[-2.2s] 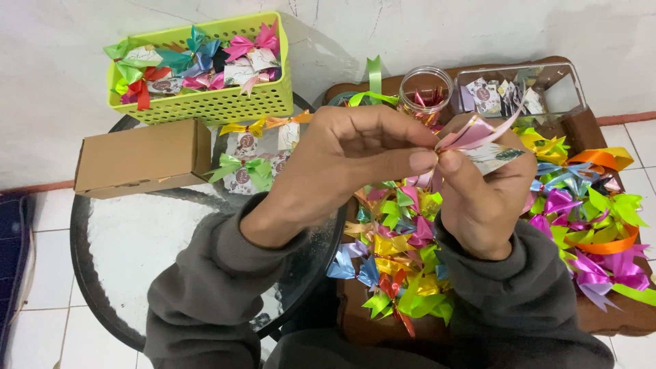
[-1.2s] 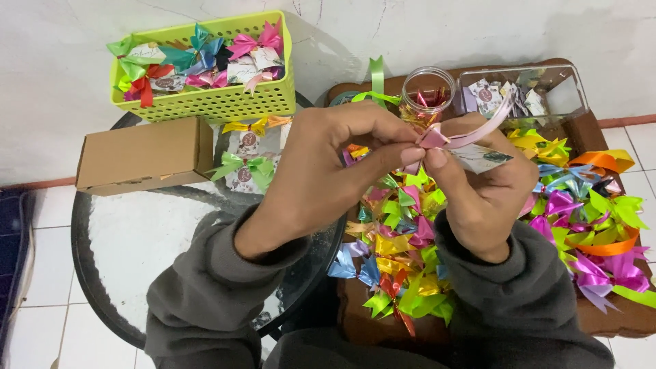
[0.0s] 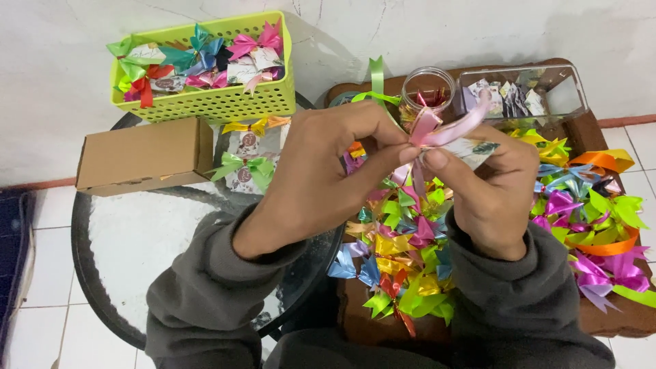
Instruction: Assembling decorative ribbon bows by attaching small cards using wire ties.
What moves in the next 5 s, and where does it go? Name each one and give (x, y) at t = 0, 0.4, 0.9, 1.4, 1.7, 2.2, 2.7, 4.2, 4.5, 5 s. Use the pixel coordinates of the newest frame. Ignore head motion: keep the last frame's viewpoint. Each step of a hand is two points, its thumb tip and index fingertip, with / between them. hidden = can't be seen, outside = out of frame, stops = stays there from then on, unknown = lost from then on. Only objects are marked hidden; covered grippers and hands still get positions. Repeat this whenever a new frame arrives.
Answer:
pale pink ribbon bow with card: (439, 141) (437, 138) (431, 138) (416, 129) (332, 138) (275, 204) (301, 188) (295, 179) stops
left hand: (421, 148)/(408, 159) (416, 148)/(411, 154) (413, 149)/(403, 162) (404, 141)/(397, 146) (322, 132)/(329, 133) (267, 201)/(274, 201) (296, 184)/(294, 183) (368, 241)/(356, 245) (400, 258)/(404, 252) (383, 260)/(384, 249)
right hand: (430, 150)/(428, 146) (428, 144)/(430, 146) (440, 141)/(449, 124) (446, 137)/(446, 110) (570, 117)/(574, 85) (573, 118)/(569, 98) (628, 124)/(608, 97) (645, 121)/(606, 110) (530, 83)/(520, 84) (494, 100)/(499, 92)

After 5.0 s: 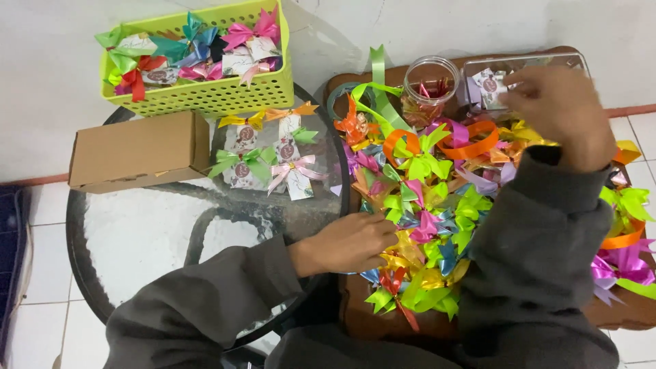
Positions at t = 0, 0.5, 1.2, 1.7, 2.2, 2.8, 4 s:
white floral card with green back: hidden hidden hidden (544, 79) (554, 55) (472, 128) (403, 99)
left hand: (385, 257)/(386, 246) (382, 254)/(382, 247) (380, 254)/(380, 247) (381, 254)/(380, 247) (384, 259)/(380, 249) (444, 186)/(431, 135) (425, 120)/(372, 166)
right hand: (499, 92)/(505, 83) (532, 86)/(543, 84) (526, 101)/(547, 80) (553, 78)/(551, 78) (576, 51)/(582, 34) (496, 111)/(515, 91) (428, 151)/(455, 134)

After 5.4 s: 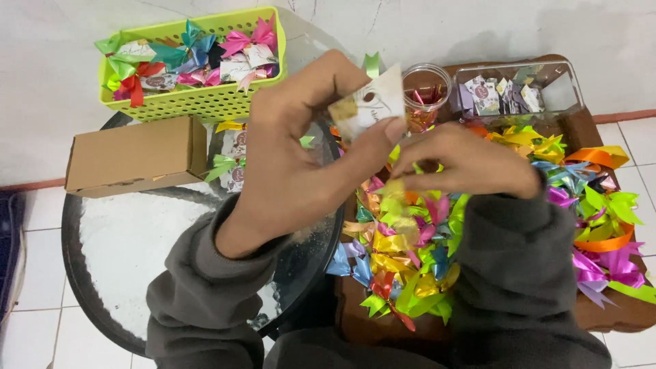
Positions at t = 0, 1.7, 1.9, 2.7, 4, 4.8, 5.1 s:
white floral card with green back: (371, 107) (375, 114) (383, 111) (379, 108) (390, 153) (425, 185) (422, 179)
peach ribbon bow with gold stripes: hidden hidden hidden hidden (481, 144) (470, 166) (473, 169)
gold glitter ribbon: (398, 208) (427, 101) stops
left hand: (398, 120)/(368, 134) (395, 128)/(376, 114) (397, 139)/(395, 89) (397, 136)/(405, 88) (419, 150)/(429, 138) (411, 157)/(426, 157) (414, 155)/(434, 151)
right hand: (399, 187)/(392, 185) (378, 173)/(387, 169) (383, 184)/(397, 158) (409, 163)/(405, 147) (470, 146)/(494, 125) (468, 164)/(467, 140) (572, 199)/(463, 138)

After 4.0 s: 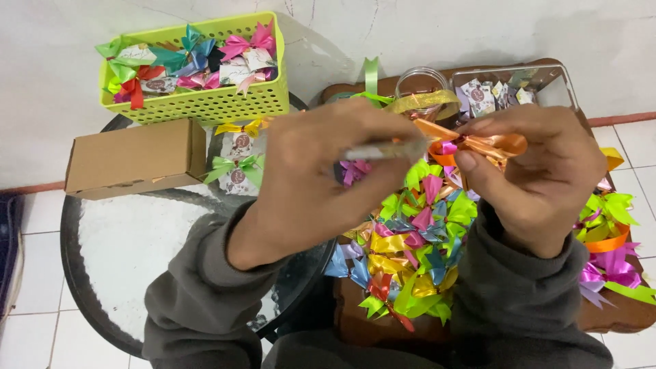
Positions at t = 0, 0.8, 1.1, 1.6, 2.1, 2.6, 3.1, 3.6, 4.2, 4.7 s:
white floral card with green back: (384, 151) (419, 183) (416, 177) (424, 190) (425, 191) (417, 187) (410, 173) (389, 147) (396, 106) (400, 109)
peach ribbon bow with gold stripes: (474, 144) (463, 165) (465, 166) (483, 165) (495, 159) (490, 150) (487, 151) (479, 145) (488, 133) (480, 144)
left hand: (413, 148)/(422, 136) (406, 156)/(419, 155) (409, 154)/(427, 149) (408, 153)/(440, 150) (417, 169)/(440, 148) (429, 178)/(429, 154) (438, 181)/(428, 143) (429, 153)/(437, 139) (403, 119)/(423, 154) (405, 116)/(422, 87)
right hand: (463, 145)/(486, 125) (462, 163)/(461, 140) (560, 194)/(456, 138) (461, 176)/(467, 138) (470, 159)/(467, 136) (458, 152)/(450, 142) (458, 160)/(453, 150) (451, 152)/(449, 148) (474, 143)/(474, 141) (465, 152)/(469, 156)

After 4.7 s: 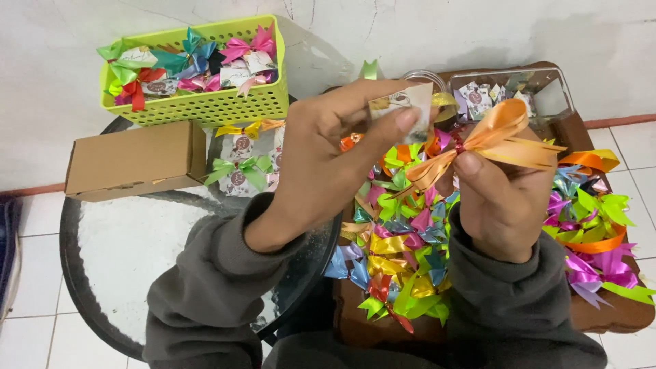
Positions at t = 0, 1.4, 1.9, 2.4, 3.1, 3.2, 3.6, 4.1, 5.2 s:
white floral card with green back: (402, 111) (441, 120) (452, 121) (462, 130) (481, 144) (477, 143) (471, 145) (474, 146) (490, 164)
peach ribbon bow with gold stripes: (480, 146) (478, 130) (478, 129) (476, 130) (477, 131) (475, 131) (471, 133) (474, 136) (482, 149)
left hand: (407, 117)/(422, 89) (422, 133)/(425, 103) (426, 142)/(439, 117) (429, 143)/(447, 123) (433, 146)/(445, 131) (433, 149)/(443, 137) (428, 147)/(431, 131) (432, 152)/(437, 138) (435, 160)/(448, 144)
right hand: (464, 153)/(468, 157) (459, 142)/(466, 115) (459, 139)/(466, 122) (456, 143)/(461, 130) (457, 147)/(462, 140) (453, 148)/(454, 143) (441, 152)/(444, 145) (452, 151)/(456, 143) (444, 151)/(459, 157)

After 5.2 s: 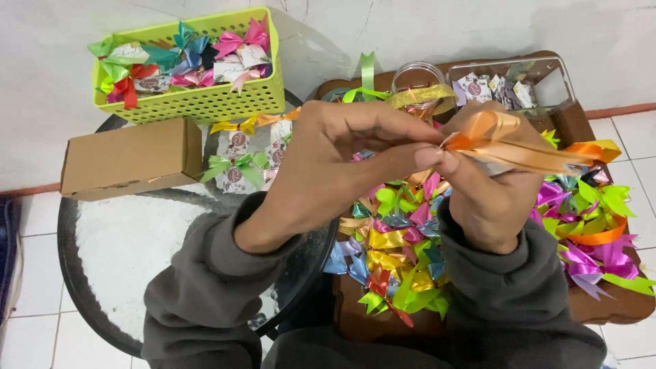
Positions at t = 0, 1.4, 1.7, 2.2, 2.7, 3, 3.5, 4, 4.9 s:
white floral card with green back: (486, 159) (466, 147) (462, 148) (455, 147) (443, 143) (398, 133) (282, 182) (294, 224) (288, 225)
peach ribbon bow with gold stripes: (478, 144) (461, 134) (458, 136) (446, 125) (439, 124) (401, 109) (287, 164) (303, 213) (301, 213)
left hand: (429, 157)/(442, 139) (420, 148)/(429, 138) (424, 148)/(426, 141) (413, 131)/(404, 134) (414, 138)/(409, 138) (373, 120)/(372, 120) (259, 166)/(268, 165) (286, 208)/(287, 212) (264, 206)/(294, 201)
right hand: (440, 146)/(455, 152) (440, 145)/(448, 137) (437, 145)/(444, 144) (435, 147)/(425, 136) (428, 145)/(433, 129) (469, 143)/(491, 99) (516, 136)/(514, 111) (485, 149)/(480, 133) (565, 130)/(554, 106)

